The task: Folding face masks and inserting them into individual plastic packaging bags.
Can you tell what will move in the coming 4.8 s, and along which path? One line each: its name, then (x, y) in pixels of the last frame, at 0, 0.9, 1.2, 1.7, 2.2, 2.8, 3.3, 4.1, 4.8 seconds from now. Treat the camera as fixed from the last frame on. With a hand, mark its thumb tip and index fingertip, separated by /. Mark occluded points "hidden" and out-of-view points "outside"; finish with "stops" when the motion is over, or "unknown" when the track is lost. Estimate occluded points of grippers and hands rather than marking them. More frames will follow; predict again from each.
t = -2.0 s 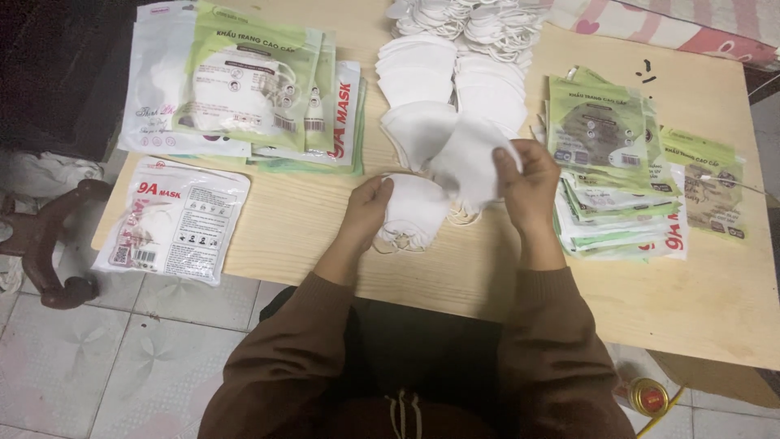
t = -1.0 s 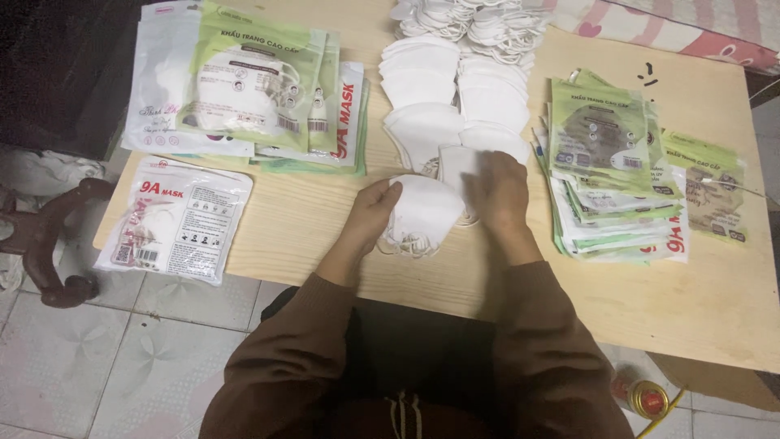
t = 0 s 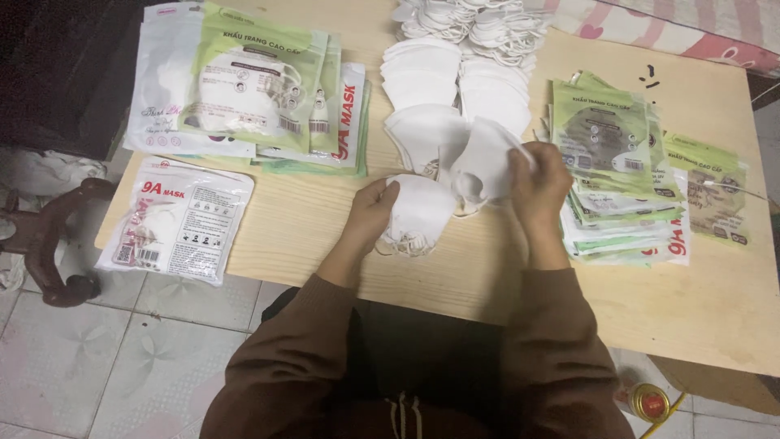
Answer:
white face mask: hidden (460, 164) (463, 168) (465, 174) (468, 171) (488, 168) (432, 208) hidden hidden
white face mask: hidden hidden hidden hidden hidden hidden hidden (480, 165) (429, 206)
right hand: (514, 150)/(520, 149) (460, 175)/(466, 167) (472, 189)/(493, 155) (481, 178)/(491, 165) (481, 182)/(493, 161) (509, 162)/(517, 155) (430, 197)/(434, 186) (491, 167)/(495, 161) (439, 185)/(440, 180)

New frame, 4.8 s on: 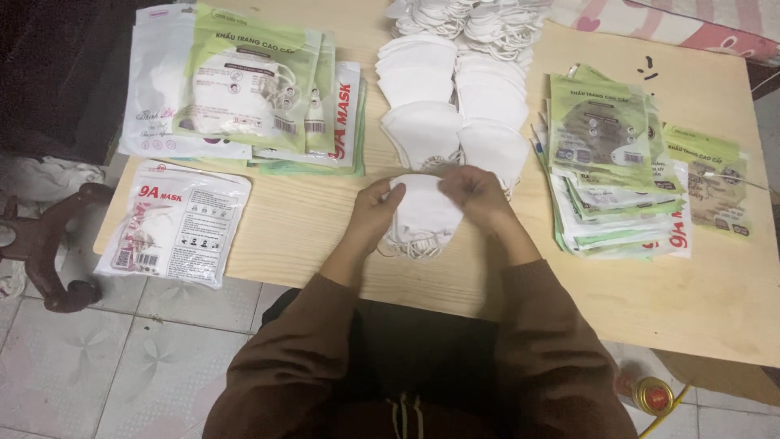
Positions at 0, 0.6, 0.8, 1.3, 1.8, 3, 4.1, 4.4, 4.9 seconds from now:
small pile of white masks: (420, 132) (409, 129) (411, 127) (414, 91) (408, 96) (418, 69) stops
fanned pile of white masks: (417, 69) (417, 69) (417, 69) (401, 56) (399, 65) hidden hidden hidden hidden
white face mask: hidden hidden hidden hidden hidden (480, 173) (484, 177) (486, 178) (495, 191)
left hand: (402, 185)/(406, 181) (399, 179)/(404, 178) (402, 182)/(404, 183) (403, 184)/(401, 196) (407, 186)/(404, 199) (401, 185)/(404, 185) (399, 184)/(404, 175) (385, 179)/(394, 174) (385, 180)/(394, 177)
right hand: (435, 183)/(436, 178) (418, 126)/(419, 92) (411, 135)/(415, 85) (410, 84)/(423, 22) (411, 94)/(414, 50) (489, 173)/(502, 147) (504, 170)/(508, 154) (502, 170)/(509, 162) (503, 177)/(524, 155)

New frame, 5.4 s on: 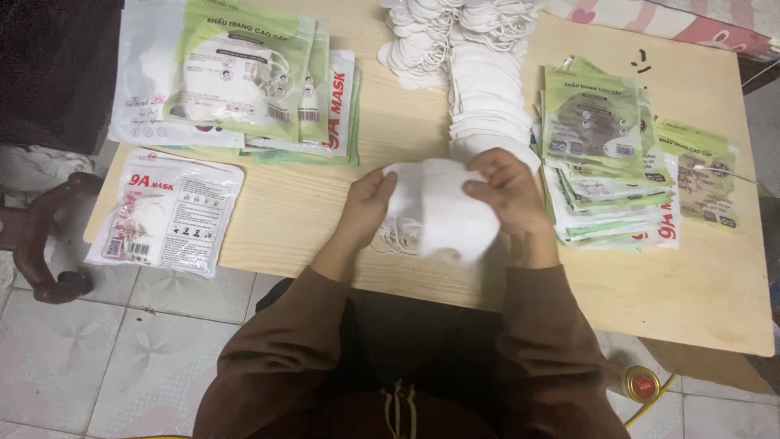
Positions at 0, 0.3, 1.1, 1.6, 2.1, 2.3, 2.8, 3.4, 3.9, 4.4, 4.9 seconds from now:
stack of folded white masks: (406, 207) (411, 213) (412, 210) (416, 219) (420, 205) (421, 208) (418, 208) (416, 208) (416, 216) (422, 208) (420, 210)
white face mask: (455, 210) (436, 209) (427, 196) (431, 212) hidden hidden hidden hidden hidden hidden hidden
white face mask: hidden hidden hidden hidden (485, 165) (485, 165) (484, 167) (495, 163) (428, 204) hidden hidden
left hand: (391, 173)/(401, 169) (391, 175)/(409, 174) (385, 169)/(398, 168) (404, 178)/(420, 183) (391, 167)/(404, 167) (395, 173)/(403, 174) stops
right hand: (459, 188)/(468, 163) (442, 188)/(446, 170) (442, 185)/(447, 175) (433, 194)/(438, 188) (496, 157)/(502, 144) (488, 175)/(515, 142) (492, 175)/(512, 143) (511, 154)/(527, 142) (428, 190)/(433, 185) (466, 163)/(471, 152) (494, 169)/(511, 146)

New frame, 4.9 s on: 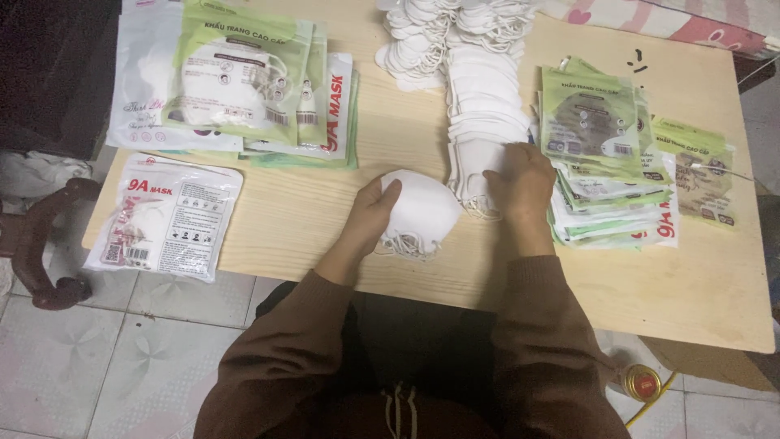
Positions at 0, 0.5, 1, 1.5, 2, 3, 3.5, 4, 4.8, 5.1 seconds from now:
white face mask: (483, 168) (468, 182) (426, 206) hidden hidden hidden hidden hidden hidden hidden
white face mask: hidden hidden hidden (482, 166) (483, 169) (443, 197) (437, 200) (459, 182) (435, 210) hidden
right hand: (492, 171)/(509, 147) (475, 161)/(486, 150) (434, 187)/(438, 181) (488, 174)/(514, 144) (497, 161)/(510, 155) (451, 184)/(457, 174) (448, 188)/(452, 179) (477, 167)/(480, 162) (483, 167)/(480, 161) (490, 178)/(517, 149)

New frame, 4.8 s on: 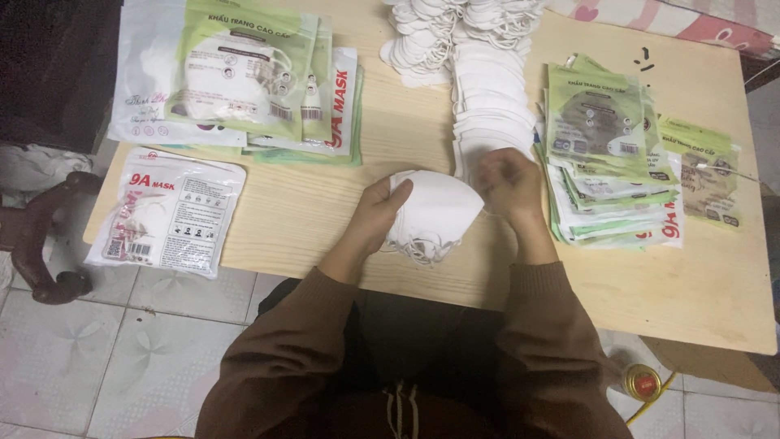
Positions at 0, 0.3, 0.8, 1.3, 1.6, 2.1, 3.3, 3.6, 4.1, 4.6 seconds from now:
white face mask: hidden (486, 162) (489, 165) (475, 178) (441, 203) (473, 182) hidden hidden hidden hidden
white face mask: hidden hidden hidden hidden hidden hidden (488, 159) (486, 164) (480, 166) (464, 192)
left hand: (410, 176)/(417, 177) (410, 179)/(417, 180) (412, 191)/(420, 171) (410, 177)/(419, 180) (408, 174)/(421, 179) (410, 178)/(414, 189) (409, 189)/(412, 194) (414, 183)/(415, 180) (399, 177)/(408, 169) (396, 175)/(404, 166)
right hand: (487, 164)/(484, 158) (494, 176)/(521, 147) (518, 159)/(524, 152) (503, 158)/(512, 142) (459, 179)/(466, 170) (498, 165)/(501, 159) (492, 180)/(522, 150) (507, 161)/(522, 152) (498, 155)/(505, 153) (478, 175)/(485, 172)

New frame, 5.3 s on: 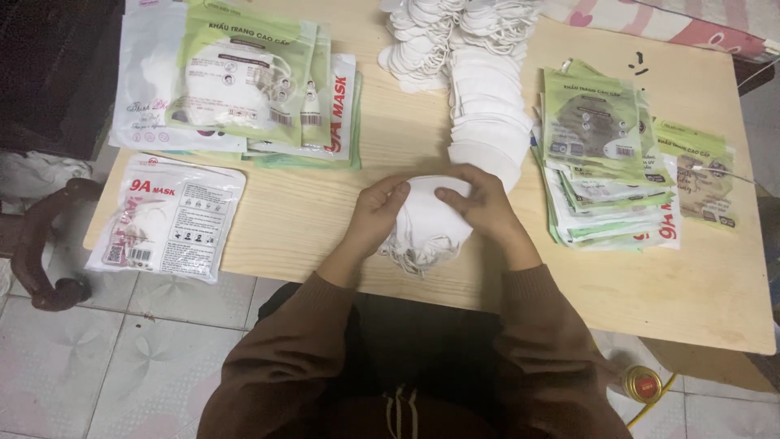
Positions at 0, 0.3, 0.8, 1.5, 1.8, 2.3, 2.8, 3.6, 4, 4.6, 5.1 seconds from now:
white face mask: hidden hidden hidden hidden (477, 164) (485, 166) (457, 193) (426, 199) (424, 205) (433, 220) (447, 206)
right hand: (435, 193)/(439, 175) (459, 178)/(463, 173) (445, 184)/(448, 184) (451, 171)/(451, 165) (488, 178)/(507, 152) (511, 157)/(519, 154) (481, 171)/(483, 156) (446, 181)/(451, 180) (424, 198)/(435, 168) (425, 203)/(429, 184) (459, 185)/(466, 176)

